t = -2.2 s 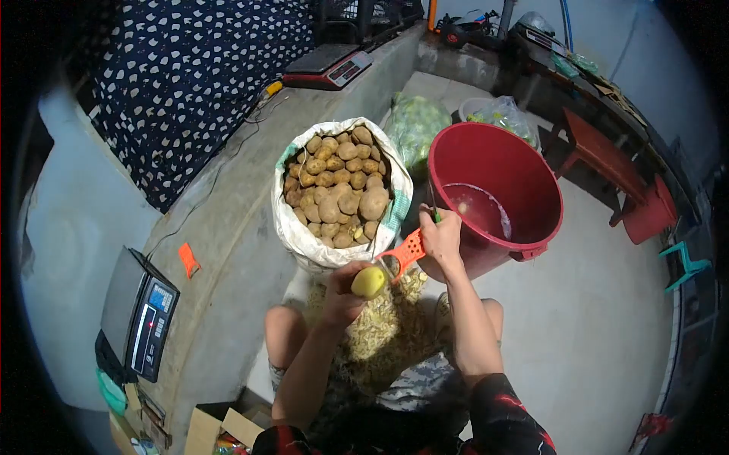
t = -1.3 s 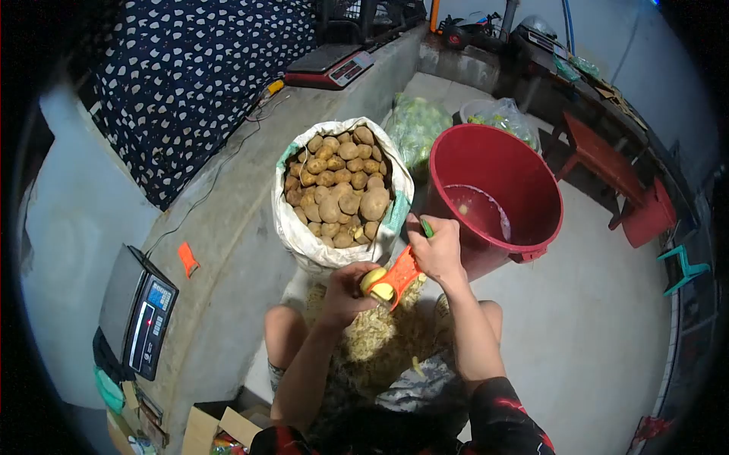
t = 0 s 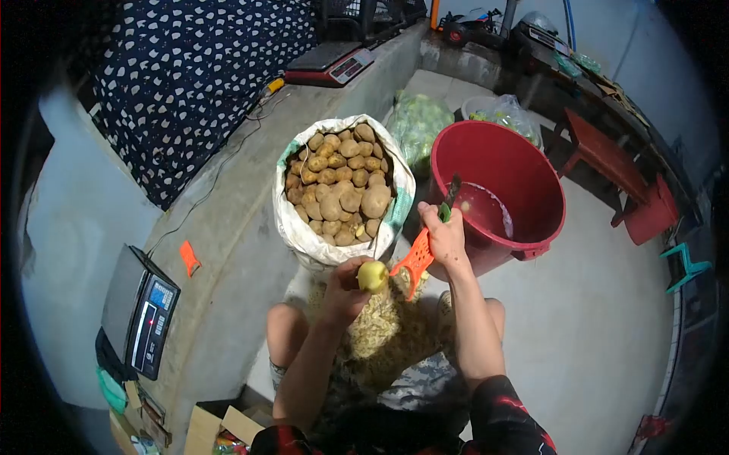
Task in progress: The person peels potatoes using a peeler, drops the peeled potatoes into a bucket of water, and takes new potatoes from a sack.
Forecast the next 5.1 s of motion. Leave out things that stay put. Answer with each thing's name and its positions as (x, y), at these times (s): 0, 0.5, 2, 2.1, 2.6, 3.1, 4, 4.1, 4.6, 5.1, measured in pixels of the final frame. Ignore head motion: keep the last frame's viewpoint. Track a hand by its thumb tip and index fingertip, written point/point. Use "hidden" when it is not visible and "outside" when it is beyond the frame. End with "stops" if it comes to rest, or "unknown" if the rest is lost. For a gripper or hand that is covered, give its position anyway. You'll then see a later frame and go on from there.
peeled yellow potato: (372, 275) (346, 259) (366, 279) (366, 276) (369, 280) (365, 276) (369, 279) stops
orange peeler: (417, 259) (381, 306) (410, 250) (409, 256) (407, 256) (406, 260) (411, 249) (408, 256) (407, 256) (402, 267)
green-handled knife: (448, 204) (364, 272) (438, 209) (441, 207) (434, 209) (439, 208) (440, 205) (440, 206) (434, 209) (437, 214)
left hand: (371, 296)/(371, 262) (355, 275)/(340, 248) (370, 295)/(371, 265) (367, 295)/(369, 263) (363, 299)/(371, 266) (365, 296)/(369, 258) (361, 296)/(374, 262) (360, 297)/(374, 262) (366, 302)/(370, 262) (370, 302)/(372, 266)
right hand: (424, 204)/(430, 229) (374, 270)/(382, 268) (425, 209)/(429, 225) (421, 211)/(425, 227) (421, 209)/(426, 227) (418, 210)/(425, 232) (425, 205)/(429, 229) (421, 207)/(427, 231) stops

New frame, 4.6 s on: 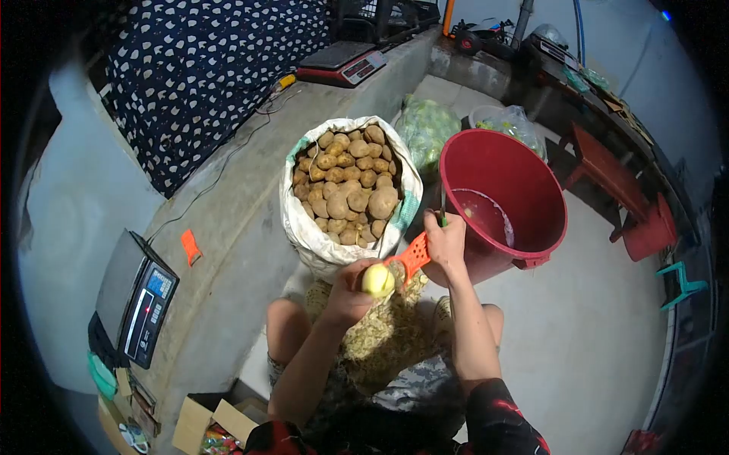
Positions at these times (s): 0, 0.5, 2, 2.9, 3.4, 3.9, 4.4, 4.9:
peeled yellow potato: (377, 280) (379, 278) (377, 286) (372, 273) (375, 277) (375, 270) (362, 270) (358, 282)
green-handled knife: (443, 213) (445, 218) (451, 210) (453, 213) (449, 215) (448, 216) (458, 211) (453, 214)
left hand: (372, 300)/(378, 262) (376, 301)/(379, 266) (370, 300)/(374, 263) (361, 289)/(374, 258) (363, 291)/(373, 260) (363, 280)/(373, 257) (345, 259)/(367, 254) (344, 264)/(362, 269)

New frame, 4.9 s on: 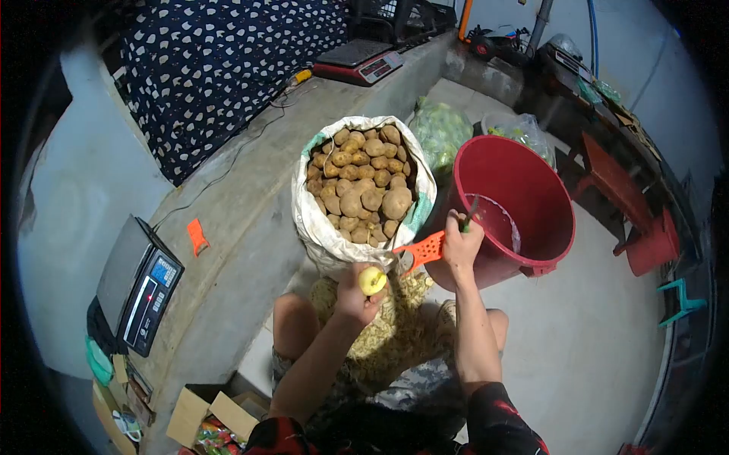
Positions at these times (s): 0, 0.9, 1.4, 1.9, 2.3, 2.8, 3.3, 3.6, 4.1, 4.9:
peeled yellow potato: (371, 281) (379, 285) (379, 284) (373, 283) (362, 269) (375, 279) (386, 288) (387, 289) (372, 284) (476, 223)
orange peeler: (425, 250) (421, 258) (409, 273) (419, 260) (421, 258) (415, 263) (420, 261) (423, 261) (433, 257) (506, 252)
green-handled knife: (468, 218) (459, 220) (444, 231) (462, 222) (461, 225) (450, 224) (450, 220) (452, 220) (471, 218) (546, 227)
left hand: (358, 262)/(375, 268) (370, 267)/(379, 272) (369, 267)/(378, 272) (366, 266)/(377, 270) (348, 251)/(365, 257) (365, 260)/(373, 270) (378, 270)/(382, 277) (375, 270)/(381, 277) (362, 263)/(374, 271) (477, 229)/(475, 214)
right hand: (446, 218)/(443, 224) (441, 220)/(444, 234) (432, 222)/(436, 240) (438, 225)/(439, 232) (446, 218)/(449, 234) (433, 221)/(436, 241) (434, 221)/(439, 240) (436, 222)/(441, 241) (453, 217)/(455, 237) (522, 217)/(520, 229)

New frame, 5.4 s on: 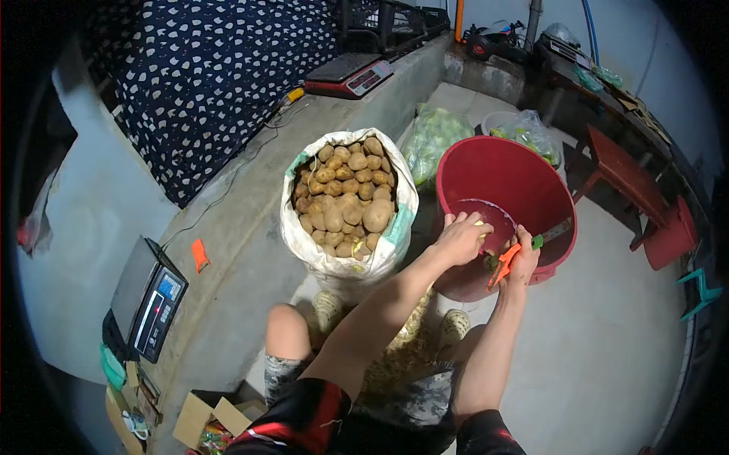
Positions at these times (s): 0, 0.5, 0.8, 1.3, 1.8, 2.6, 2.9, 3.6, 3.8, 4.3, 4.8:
brown potato: hidden hidden hidden hidden hidden hidden (309, 230) (342, 260) (345, 269) (361, 292) (365, 289)
orange peeler: (505, 262) (500, 262) (490, 263) (492, 266) (479, 268) (476, 269) (464, 270) (393, 296) (395, 286) (407, 259) (395, 279)
green-handled knife: (544, 238) (540, 237) (531, 237) (533, 238) (520, 237) (521, 236) (508, 234) (417, 249) (426, 243) (441, 228) (432, 233)
left hand: (481, 241)/(489, 229) (410, 277)/(414, 267) (344, 248)/(343, 241) (312, 277)/(309, 276) (310, 238)/(299, 227) (305, 240)/(303, 217) (314, 240)/(306, 217) (338, 275)/(349, 250) (342, 283)/(352, 255) (358, 313)/(365, 276) (360, 309)/(368, 274)
right hand: (522, 226)/(521, 240) (515, 228)/(515, 243) (507, 226)/(507, 241) (509, 228)/(509, 243) (496, 228)/(495, 238) (498, 229)/(496, 247) (484, 229)/(481, 246) (402, 251)/(412, 267) (405, 239)/(412, 262) (428, 220)/(431, 240) (416, 227)/(421, 248)

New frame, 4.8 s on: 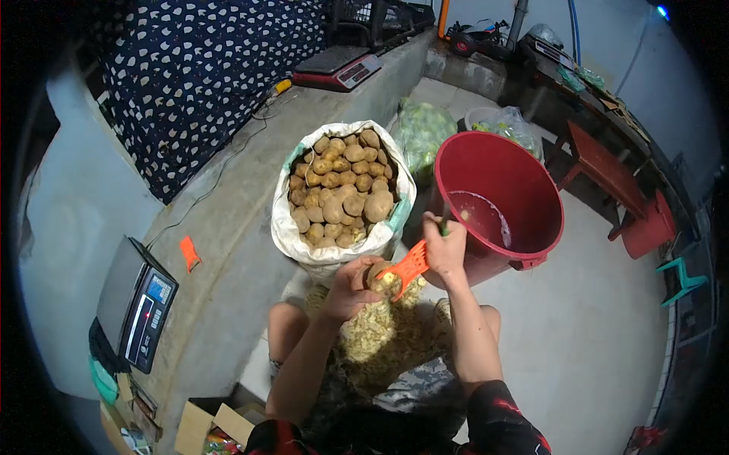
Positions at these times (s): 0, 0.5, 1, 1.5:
orange peeler: (410, 267) (420, 266) (422, 251) (414, 266)
green-handled knife: (444, 222) (454, 219) (461, 212) (438, 222)
left hand: (380, 298)/(384, 263) (383, 302)/(387, 261) (379, 308)/(384, 267) (382, 312)/(388, 270)

